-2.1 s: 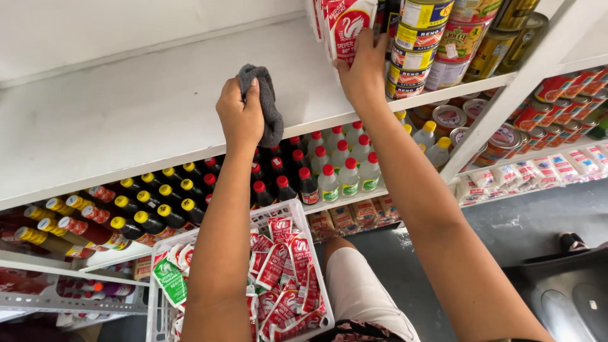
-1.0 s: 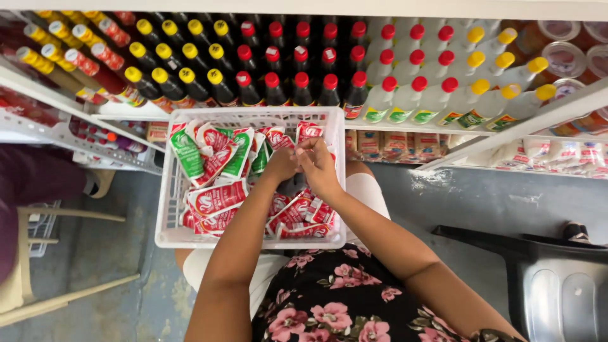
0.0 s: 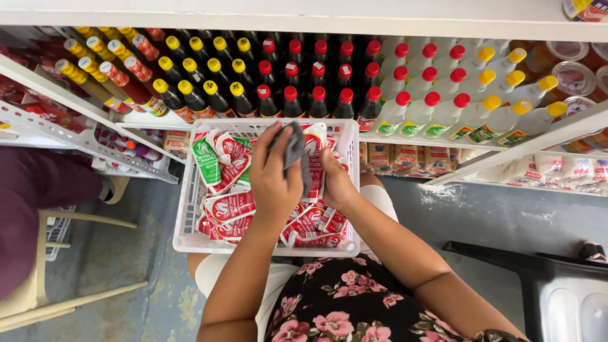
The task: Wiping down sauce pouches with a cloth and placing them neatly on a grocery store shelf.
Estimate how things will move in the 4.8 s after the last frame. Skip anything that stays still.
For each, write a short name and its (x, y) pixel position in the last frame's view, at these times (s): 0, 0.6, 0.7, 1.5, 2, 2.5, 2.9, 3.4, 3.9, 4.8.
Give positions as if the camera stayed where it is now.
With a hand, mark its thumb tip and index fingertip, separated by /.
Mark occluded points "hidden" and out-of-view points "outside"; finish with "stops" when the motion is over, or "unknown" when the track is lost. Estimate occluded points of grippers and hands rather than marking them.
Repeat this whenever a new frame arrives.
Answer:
dark gray cloth: (295, 152) (307, 160) (306, 172) (340, 149) (330, 174) (418, 112) outside outside outside (291, 178)
red soy sauce pouch: (313, 160) (308, 145) (312, 147) (349, 137) (371, 126) (444, 70) outside outside outside hidden
left hand: (294, 150)/(286, 128) (321, 187)/(321, 161) (321, 195)/(321, 170) (344, 160)/(347, 131) (332, 171)/(342, 153) (431, 78)/(446, 54) outside outside outside (304, 168)/(291, 164)
right hand: (327, 147)/(304, 141) (350, 142)/(305, 139) (346, 138)/(308, 133) (370, 128)/(312, 124) (406, 114)/(373, 114) (445, 105)/(475, 76) (538, 7)/outside outside outside (318, 142)/(323, 135)

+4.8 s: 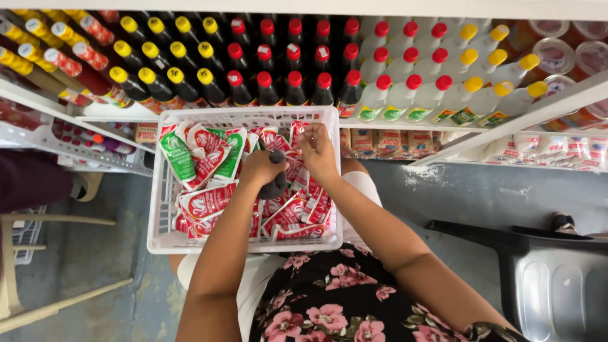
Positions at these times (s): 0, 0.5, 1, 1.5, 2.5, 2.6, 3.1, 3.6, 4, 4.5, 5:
dark gray cloth: (275, 176) (267, 166) (243, 168) (289, 136) (346, 165) (339, 173) (375, 111) outside outside outside (301, 155)
red soy sauce pouch: (274, 144) (269, 133) (291, 122) (294, 115) (364, 127) (368, 116) (401, 69) outside outside outside outside
left hand: (288, 165)/(275, 160) (273, 149)/(261, 144) (251, 156)/(234, 139) (310, 157)/(308, 128) (355, 195)/(374, 164) (343, 195)/(359, 166) (391, 98)/(398, 69) outside outside outside (310, 141)/(312, 139)
right hand: (301, 138)/(306, 130) (291, 150)/(278, 171) (319, 108)/(285, 93) (330, 110)/(293, 92) (375, 99)/(365, 63) (396, 83)/(370, 69) (461, 38)/(423, 44) outside outside (527, 47)/(532, 31) (309, 154)/(313, 140)

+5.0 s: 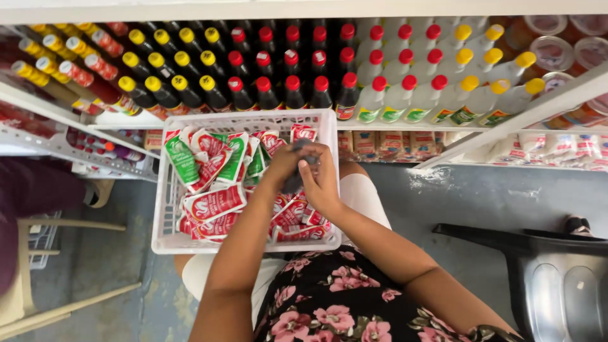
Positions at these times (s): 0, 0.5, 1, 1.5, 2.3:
dark gray cloth: (298, 163) (299, 171) (255, 161) (292, 149) (274, 155)
red soy sauce pouch: (304, 138) (309, 142) (285, 153) (292, 127) (301, 157)
left hand: (307, 150)/(309, 148) (298, 155)/(302, 157) (251, 143)/(247, 124) (309, 174)/(311, 150) (275, 157)/(272, 133)
right hand: (303, 162)/(307, 149) (317, 148)/(326, 136) (302, 149)/(283, 140) (343, 135)/(292, 126) (315, 134)/(281, 130)

